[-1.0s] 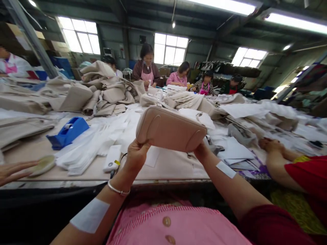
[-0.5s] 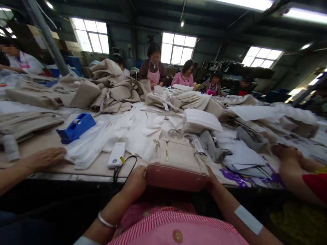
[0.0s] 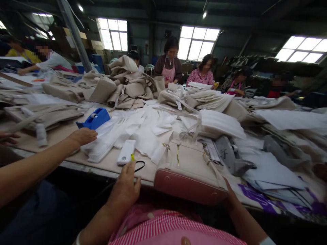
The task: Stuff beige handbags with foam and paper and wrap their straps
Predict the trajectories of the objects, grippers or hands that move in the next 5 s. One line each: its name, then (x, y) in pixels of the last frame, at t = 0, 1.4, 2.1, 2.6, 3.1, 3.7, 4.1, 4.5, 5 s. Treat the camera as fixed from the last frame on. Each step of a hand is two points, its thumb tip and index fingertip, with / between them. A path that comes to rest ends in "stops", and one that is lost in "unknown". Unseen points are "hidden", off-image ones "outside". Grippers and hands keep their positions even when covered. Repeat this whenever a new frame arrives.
beige handbag: (190, 174) (189, 171) (190, 174) (193, 156) (188, 161) (187, 161) (192, 146) (199, 146) (196, 151)
left hand: (138, 176)/(136, 161) (150, 134)/(140, 127) (170, 170)/(165, 158) (192, 136)/(189, 131) (192, 130)/(191, 131) (194, 122)/(190, 122) (200, 118)/(197, 119) (205, 126)/(203, 131) (194, 119)/(194, 121)
right hand: (213, 174)/(209, 172) (215, 171)/(210, 173) (219, 180)/(214, 172) unknown

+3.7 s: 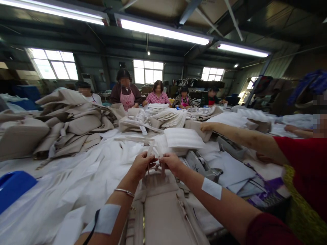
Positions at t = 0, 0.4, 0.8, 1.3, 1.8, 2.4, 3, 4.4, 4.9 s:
beige handbag: (161, 214) (161, 191) (166, 192) (164, 203) (165, 237) (164, 239) (166, 237) (168, 230) (166, 241)
large white foam sheet: (184, 137) (184, 137) (184, 137) (184, 137) (184, 137) (184, 137) (184, 137) (184, 137) (196, 165)
left hand: (157, 155)/(153, 156) (159, 152)/(158, 153) (166, 161)/(167, 165) (156, 152)/(157, 153) (142, 147)/(140, 147) (157, 177)/(156, 179) (151, 171)/(153, 174) unknown
right hand: (158, 159)/(160, 161) (159, 163)/(160, 167) (164, 148)/(160, 147) (208, 107)/(201, 105) (185, 145)/(179, 144) (152, 173)/(143, 169) (157, 163)/(157, 167) (182, 212)/(176, 200) (221, 178)/(221, 177)

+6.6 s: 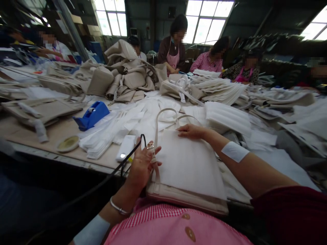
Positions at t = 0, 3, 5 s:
beige handbag: (186, 180) (188, 180) (194, 184)
large white foam sheet: (188, 162) (194, 169) (198, 170)
left hand: (151, 150)/(138, 136) (167, 165)/(163, 165) unknown
right hand: (179, 136)/(175, 135) (212, 181)/(214, 161) (234, 211)/(220, 194)

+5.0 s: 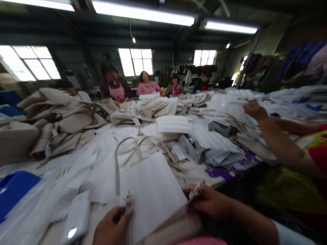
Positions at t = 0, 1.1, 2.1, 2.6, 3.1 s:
beige handbag: (158, 211) (159, 204) (149, 197) (157, 213) (150, 186)
large white foam sheet: (152, 194) (158, 192) (144, 192) stops
right hand: (193, 211)/(182, 203) (181, 192)/(189, 198) unknown

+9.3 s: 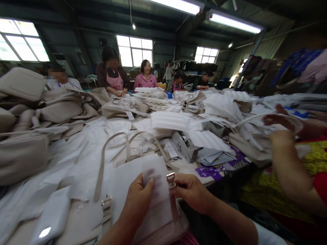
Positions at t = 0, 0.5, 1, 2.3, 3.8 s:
beige handbag: (146, 211) (147, 212) (146, 210) (137, 202) (145, 207)
small white foam wrap: (155, 187) (163, 200) (166, 205) (167, 202) (166, 191)
left hand: (155, 179)/(154, 171) (162, 182)/(172, 180) (163, 184)/(170, 181) (163, 186)/(171, 186) (167, 185)/(171, 189)
right hand: (172, 191)/(170, 193) (170, 189)/(169, 195) (168, 191)/(166, 185) (165, 178)/(164, 180) (170, 188)/(166, 189)

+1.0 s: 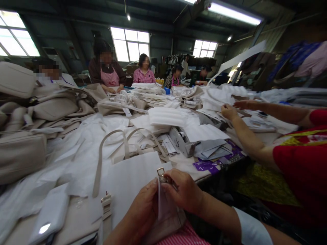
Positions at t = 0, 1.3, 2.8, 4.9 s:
beige handbag: (143, 204) (134, 197) (142, 201) hidden
small white foam wrap: (163, 199) (164, 196) (163, 186) hidden
large white foam sheet: (204, 133) (204, 133) (204, 133) (201, 114)
left hand: (160, 179)/(168, 176) (160, 181)/(168, 181) (164, 180)/(168, 183) unknown
right hand: (166, 186)/(163, 180) (162, 173)/(161, 175) (167, 182)/(163, 184) (202, 124)/(203, 123)

